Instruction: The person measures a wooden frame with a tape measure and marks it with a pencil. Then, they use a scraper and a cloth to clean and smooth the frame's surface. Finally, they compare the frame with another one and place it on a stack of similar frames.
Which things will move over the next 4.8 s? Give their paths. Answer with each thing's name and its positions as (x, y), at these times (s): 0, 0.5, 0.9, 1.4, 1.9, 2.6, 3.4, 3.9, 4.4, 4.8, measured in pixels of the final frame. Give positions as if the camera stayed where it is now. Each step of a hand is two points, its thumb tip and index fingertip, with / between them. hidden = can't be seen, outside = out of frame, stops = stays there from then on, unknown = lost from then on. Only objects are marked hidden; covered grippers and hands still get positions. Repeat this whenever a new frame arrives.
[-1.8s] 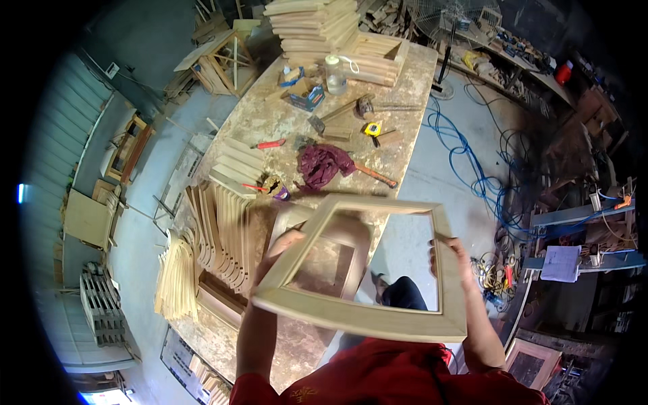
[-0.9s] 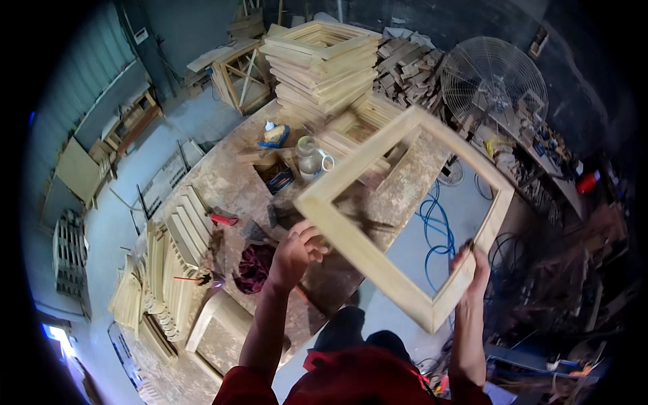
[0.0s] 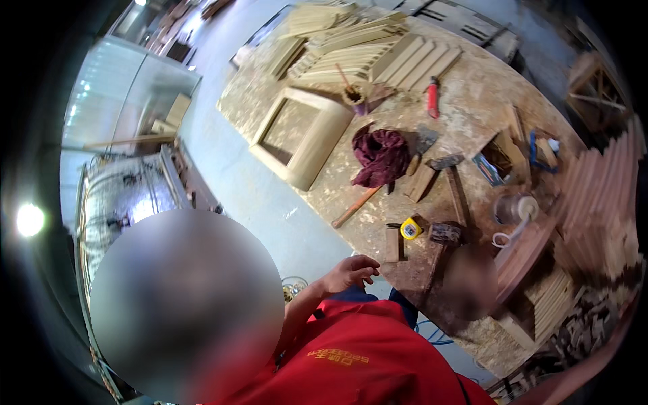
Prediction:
light wooden frame: (300, 136) (300, 136) (296, 131) (300, 134) (299, 131) (290, 131) (233, 138) (277, 176) (302, 214) (303, 240)
maroon cloth: (381, 156) (381, 156) (335, 123) (359, 130) (364, 135) (352, 155) stops
purple cup with red stick: (356, 99) (356, 99) (356, 99) (356, 99) (356, 99) (337, 93) (349, 89) stops
left hand: (376, 270)/(382, 265) (303, 188)/(308, 191) (299, 170)/(300, 173) (297, 174)/(298, 177) (299, 170)/(299, 173) (300, 174)/(298, 177) (238, 189)/(237, 193) (259, 216)/(257, 203) (277, 245)/(276, 225) (281, 243)/(285, 230)
right hand: (632, 282)/(630, 278) (408, 212)/(423, 197) (352, 131)/(351, 119) (372, 131)/(381, 123) (374, 139)/(377, 137) (347, 100)/(359, 86) (291, 145)/(299, 145) (372, 199)/(383, 194) (403, 254)/(412, 249) (407, 271)/(415, 268)

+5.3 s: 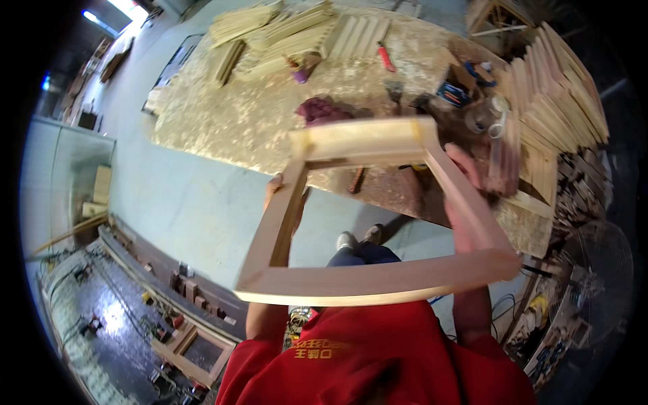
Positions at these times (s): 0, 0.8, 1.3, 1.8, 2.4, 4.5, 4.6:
light wooden frame: (373, 213) (356, 181) (364, 182) (447, 183) (533, 190) hidden hidden
maroon cloth: (322, 110) (322, 110) (322, 110) (322, 110) (322, 110) (320, 127) (320, 126)
left hand: (273, 180)/(289, 169) (286, 185)/(279, 159) (304, 190)/(298, 159) (394, 170)/(391, 152) (510, 234)/(507, 233) (251, 205)/(264, 196) (249, 196)/(261, 190)
right hand: (465, 166)/(455, 158) (443, 173)/(428, 163) (457, 162)/(439, 171) (497, 199)/(481, 200) (545, 171)/(548, 156) (328, 147)/(324, 131) (329, 144)/(325, 131)

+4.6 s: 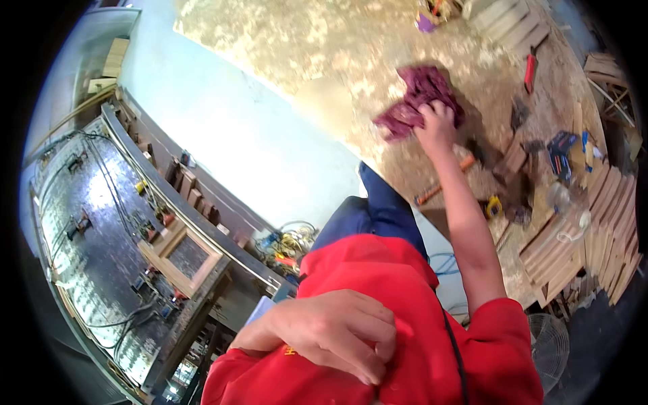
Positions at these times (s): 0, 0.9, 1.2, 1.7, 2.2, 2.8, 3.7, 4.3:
maroon cloth: (420, 101) (518, 115) stops
curved wooden piece: hidden hidden hidden outside outside (331, 37) (318, 35) (318, 35)
curved wooden piece: hidden outside outside outside (577, 55) (320, 79) (309, 47) (300, 49)
right hand: (418, 126)/(423, 109) outside outside outside unknown

